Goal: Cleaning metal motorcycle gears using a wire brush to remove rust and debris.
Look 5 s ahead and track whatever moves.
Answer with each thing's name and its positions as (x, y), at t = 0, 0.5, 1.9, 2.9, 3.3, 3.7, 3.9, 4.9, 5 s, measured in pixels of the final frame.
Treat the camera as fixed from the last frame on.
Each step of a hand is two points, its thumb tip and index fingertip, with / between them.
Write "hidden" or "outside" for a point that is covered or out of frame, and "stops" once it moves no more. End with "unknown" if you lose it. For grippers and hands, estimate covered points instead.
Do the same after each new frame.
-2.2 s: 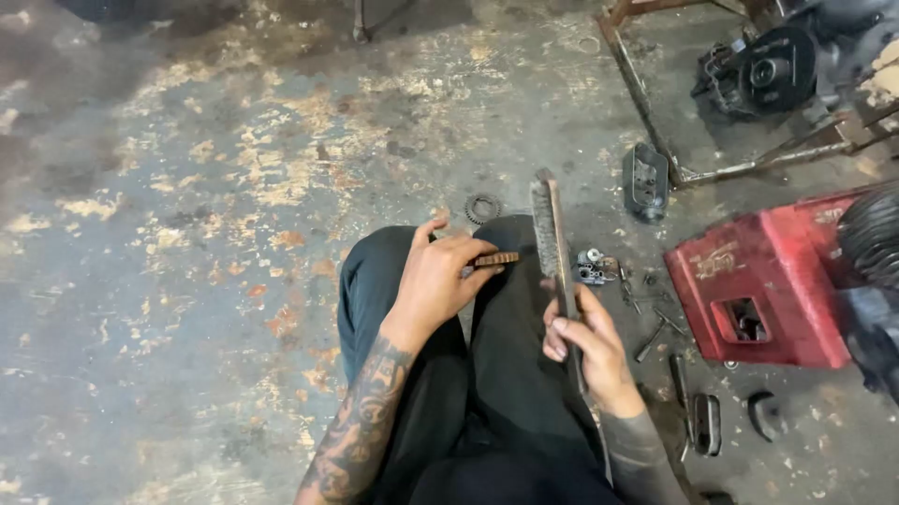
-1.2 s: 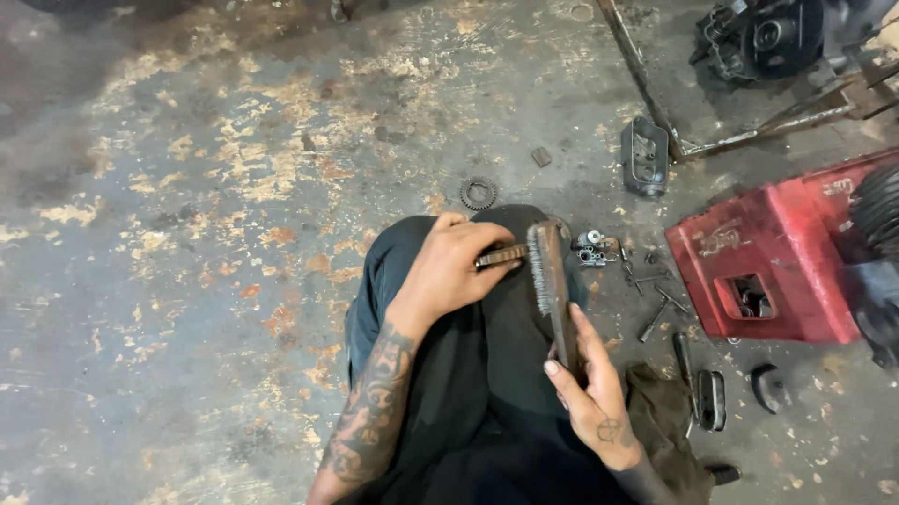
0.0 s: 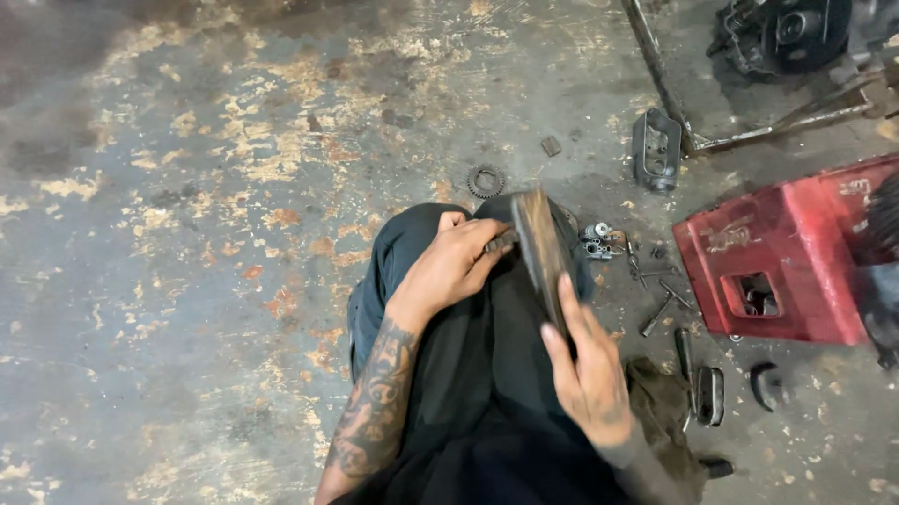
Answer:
rusty metal gear: (500, 243) (505, 245) (505, 258) (508, 247) (507, 248) (513, 241) (510, 258) (519, 265) (522, 266)
wooden-handled wire brush: (549, 274) (560, 301) (538, 270) (563, 323) (540, 245) (589, 343) (543, 255) (585, 324) (584, 324)
left hand: (507, 252)/(508, 237) (511, 253)/(508, 241) (511, 262)/(500, 258) (511, 256)/(503, 252) (508, 256)/(505, 245) (508, 255)/(507, 241) (515, 261)/(509, 252) (513, 280)/(523, 258) (513, 285)/(528, 259)
right hand: (549, 329)/(566, 276) (563, 356)/(579, 305) (544, 327)/(558, 270) (571, 385)/(585, 335) (550, 303)/(560, 248) (593, 390)/(608, 342) (555, 313)/(567, 259) (576, 383)/(603, 336) (575, 382)/(600, 335)

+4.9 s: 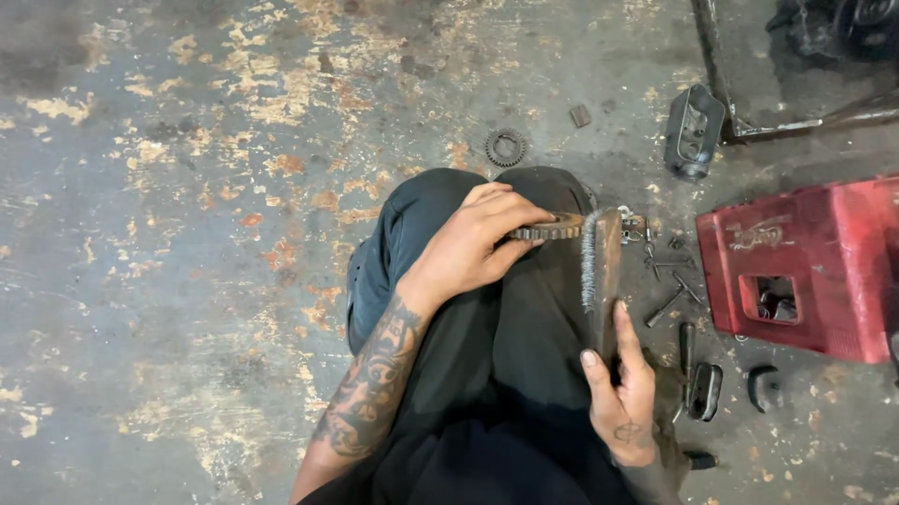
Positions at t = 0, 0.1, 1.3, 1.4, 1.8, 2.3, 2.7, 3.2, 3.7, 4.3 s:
wooden-handled wire brush: (604, 292) (602, 292) (595, 331) (605, 298) (580, 285) (564, 230) (587, 285) (599, 333) (583, 302) (562, 232)
left hand: (534, 245)/(549, 221) (534, 250)/(554, 221) (534, 230)/(530, 217) (532, 232)/(534, 215) (531, 236)/(529, 222) (530, 236)/(524, 224) (522, 237)/(533, 214) (525, 232)/(527, 216) (530, 232)/(528, 222) (532, 251)/(520, 246)
right hand: (589, 353)/(621, 305) (587, 352)/(619, 304) (595, 384)/(614, 331) (597, 357)/(622, 304) (578, 342)/(600, 288) (564, 295)/(588, 237) (584, 345)/(606, 292) (595, 382)/(614, 334) (589, 369)/(609, 318) (561, 303)/(583, 245)

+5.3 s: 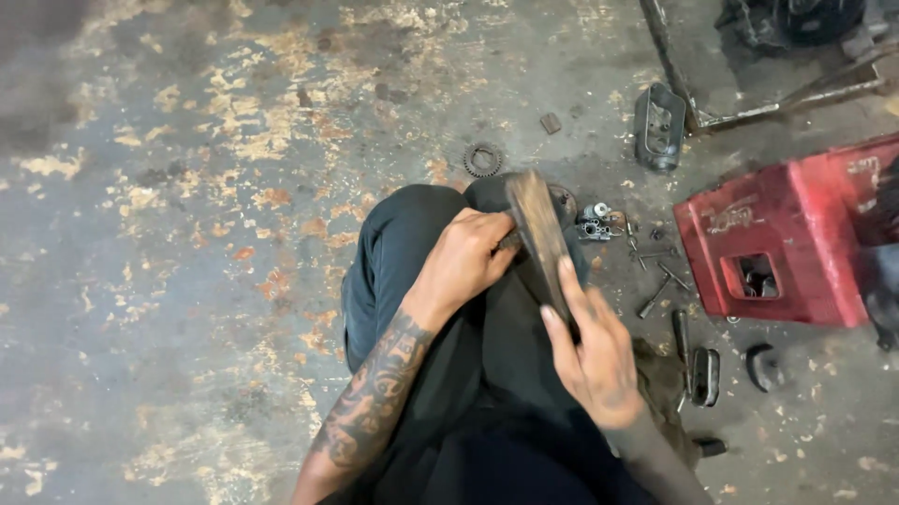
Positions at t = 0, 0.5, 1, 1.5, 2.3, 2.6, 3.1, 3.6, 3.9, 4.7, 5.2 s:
rusty metal gear: (508, 241) (523, 249) (529, 246) (525, 228) (538, 247) (543, 246) (539, 259) (539, 258) (536, 264) (538, 262) (531, 267)
wooden-handled wire brush: (545, 252) (552, 249) (558, 232) (621, 298) (624, 298) (600, 301) (576, 272) (572, 253) (575, 278) (558, 323) (568, 250)
left hand: (518, 246)/(508, 238) (527, 253)/(516, 249) (534, 251)/(520, 247) (526, 243)/(526, 221) (537, 261)/(538, 238) (541, 258)/(548, 236) (543, 276)/(551, 257) (543, 274)/(551, 252) (546, 273)/(554, 250) (549, 272)/(550, 254) (540, 276)/(542, 256)
right hand: (550, 310)/(568, 256) (553, 308)/(573, 253) (560, 299)/(580, 242) (609, 360)/(636, 310) (628, 340)/(634, 298) (603, 332)/(618, 290) (587, 311)/(598, 259) (576, 299)/(594, 247) (577, 323)/(596, 272) (570, 360)/(579, 313) (576, 300)/(590, 247)

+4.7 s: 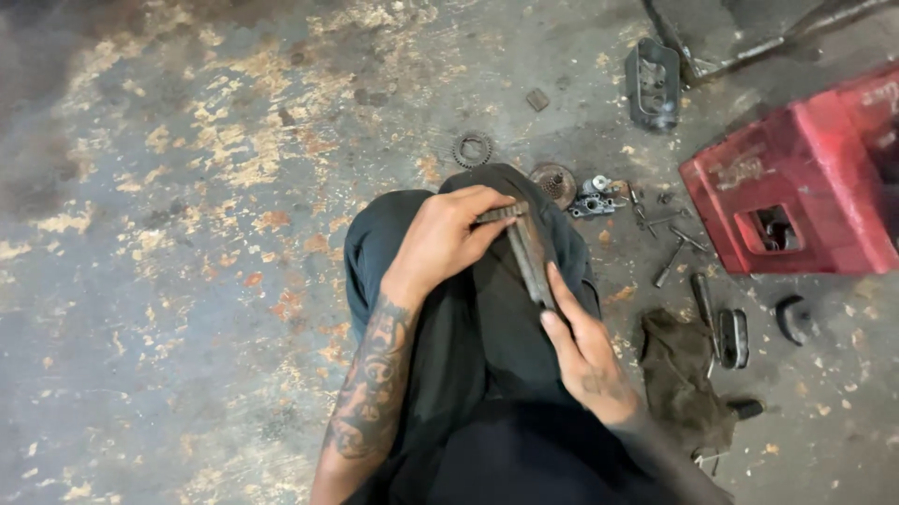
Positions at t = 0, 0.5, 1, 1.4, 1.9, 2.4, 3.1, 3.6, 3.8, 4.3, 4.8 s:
rusty metal gear: (499, 213) (494, 220) (491, 217) (489, 211) (486, 201) (485, 200) (480, 190) (473, 194) (480, 208) (474, 197) (481, 196)
wooden-handled wire brush: (534, 274) (529, 196) (533, 228) (528, 217) (539, 241) (542, 235) (534, 219) (527, 227) (516, 199) (509, 175) (518, 175)
left hand: (511, 223)/(510, 203) (504, 228)/(503, 206) (504, 221)/(501, 204) (499, 216)/(496, 197) (498, 204)/(494, 183) (497, 205)/(494, 187) (482, 203)/(481, 183) (486, 200)/(481, 186) (484, 218)/(485, 201) (483, 204)/(480, 186) (492, 205)/(489, 188)
right hand: (550, 310)/(555, 260) (544, 247)/(552, 189) (544, 271)/(556, 214) (533, 266)/(543, 211) (543, 281)/(557, 228) (549, 267)/(558, 214) (538, 251)/(554, 197) (531, 269)/(545, 214) (521, 236)/(535, 179) (519, 225)/(532, 164) (525, 227)/(536, 168)

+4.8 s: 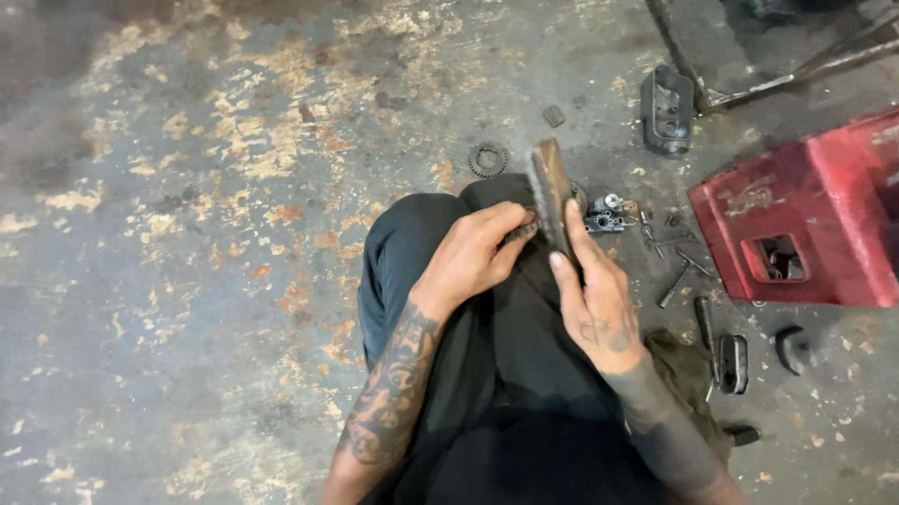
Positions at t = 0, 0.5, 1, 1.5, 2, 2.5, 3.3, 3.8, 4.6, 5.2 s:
rusty metal gear: (520, 230) (524, 226) (526, 233) (532, 232) (526, 254) (532, 242) (458, 262) (392, 160) (453, 161) (467, 172)
wooden-handled wire brush: (556, 213) (558, 222) (572, 254) (580, 259) (573, 283) (573, 293) (647, 244) (509, 6) (544, 113) (553, 69)
left hand: (530, 240)/(529, 223) (529, 238)/(528, 220) (532, 243)/(531, 225) (536, 241)/(536, 229) (523, 268)/(534, 242) (528, 253)/(533, 234) (445, 273)/(440, 250) (320, 38)/(359, 108) (429, 62)/(426, 115) (446, 73)/(434, 121)
right hand: (559, 262)/(575, 208) (561, 268)/(576, 213) (576, 295)/(591, 243) (583, 295)/(600, 241) (574, 320)/(590, 268) (575, 324)/(591, 272) (653, 268)/(634, 234) outside/(520, 30) (553, 57)/(555, 49) (568, 26)/(560, 21)

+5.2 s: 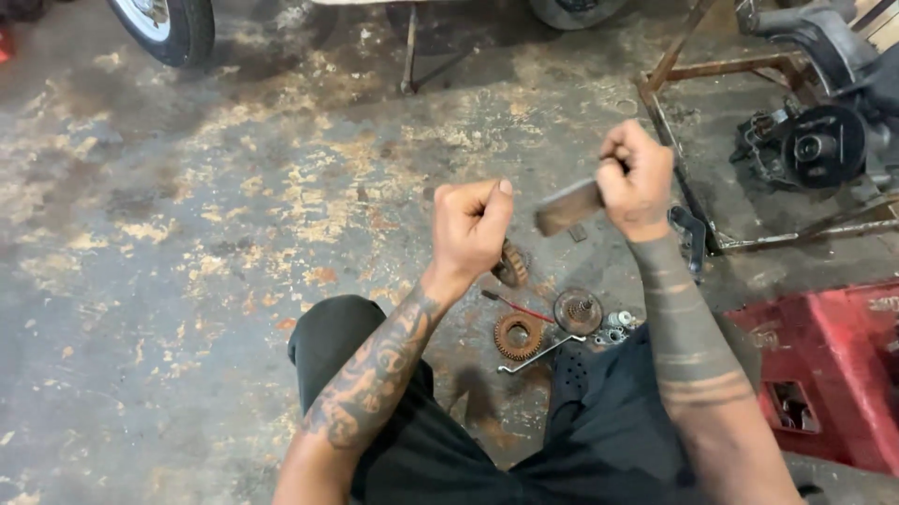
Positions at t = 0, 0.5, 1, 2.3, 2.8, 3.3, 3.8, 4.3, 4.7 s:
rusty metal gear: (507, 262) (504, 263) (506, 274) (505, 267) (500, 263) (501, 261) (492, 268) (431, 244) (438, 246)
wooden-handled wire brush: (590, 196) (543, 269) (578, 231) (577, 234) (562, 243) (542, 269) (526, 275) (503, 240) (515, 246)
left hand: (505, 183)/(487, 217) (515, 191)/(501, 219) (510, 197)/(491, 228) (511, 189)/(490, 220) (501, 188)/(483, 220) (509, 191)/(491, 219) (500, 193)/(483, 220) (421, 186)/(432, 203) (433, 188)/(434, 225)
right hand: (605, 168)/(600, 163) (567, 217)/(566, 207) (599, 188)/(598, 183) (585, 212)/(583, 206) (581, 214)/(579, 209) (565, 226)/(565, 217) (547, 231)/(548, 223) (513, 206)/(506, 189) (507, 222)/(502, 198)

